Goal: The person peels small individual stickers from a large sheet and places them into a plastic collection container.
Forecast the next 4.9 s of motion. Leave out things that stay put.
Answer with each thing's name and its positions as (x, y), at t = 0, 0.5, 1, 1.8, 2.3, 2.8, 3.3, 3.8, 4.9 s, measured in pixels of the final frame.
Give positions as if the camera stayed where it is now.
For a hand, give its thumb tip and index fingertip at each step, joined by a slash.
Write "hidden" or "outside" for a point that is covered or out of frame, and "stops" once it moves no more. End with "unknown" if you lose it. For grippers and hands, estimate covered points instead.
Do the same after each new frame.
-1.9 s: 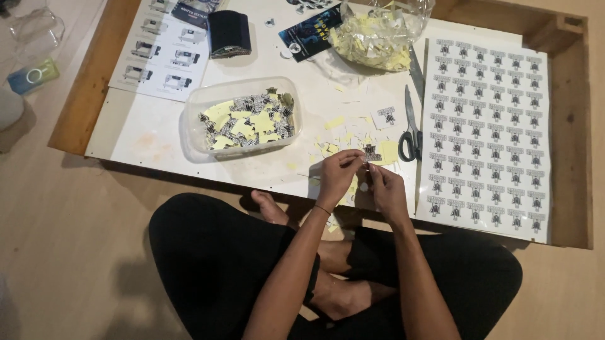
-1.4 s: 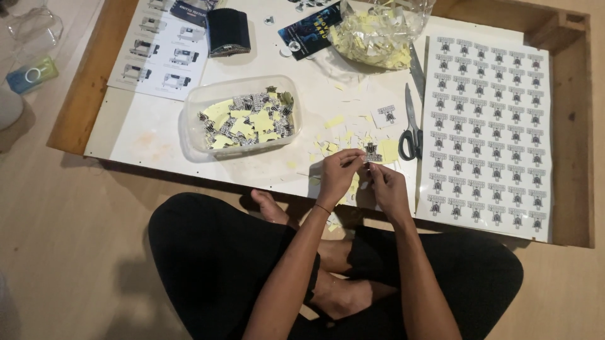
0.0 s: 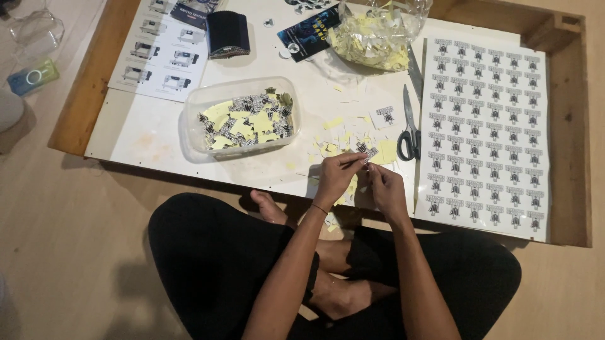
small thin dark cutting tool: (368, 170) (367, 169) (369, 169) (383, 164) (382, 164) (385, 162) (372, 168) stops
right hand: (371, 166)/(364, 185) (372, 166)/(362, 181) (375, 166)/(363, 177) (377, 163)/(375, 162) (377, 162)/(375, 161) (383, 165)/(387, 154) (373, 173)/(373, 162) (375, 173)/(374, 160) (371, 172)/(374, 157)

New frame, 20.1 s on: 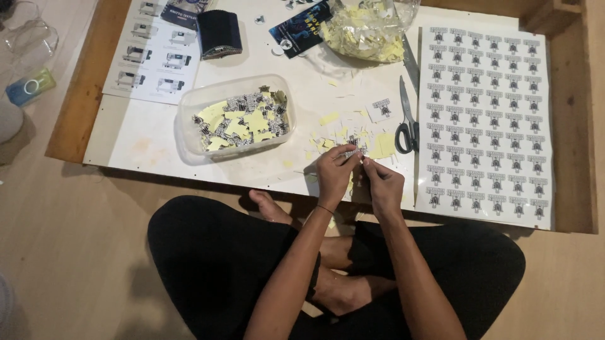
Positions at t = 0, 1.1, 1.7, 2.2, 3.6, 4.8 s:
small thin dark cutting tool: (367, 163) (367, 164) (368, 162) (379, 160) (376, 163) hidden
left hand: (360, 155)/(356, 148) (361, 152)/(356, 145) (361, 151)/(357, 143) (361, 150)/(360, 146) (334, 158)/(339, 144) (359, 154)/(359, 142)
right hand: (363, 163)/(365, 158) (363, 163)/(365, 159) (362, 162)/(365, 158) (368, 158)/(372, 155) (385, 157)/(385, 149) (370, 163)/(378, 154)

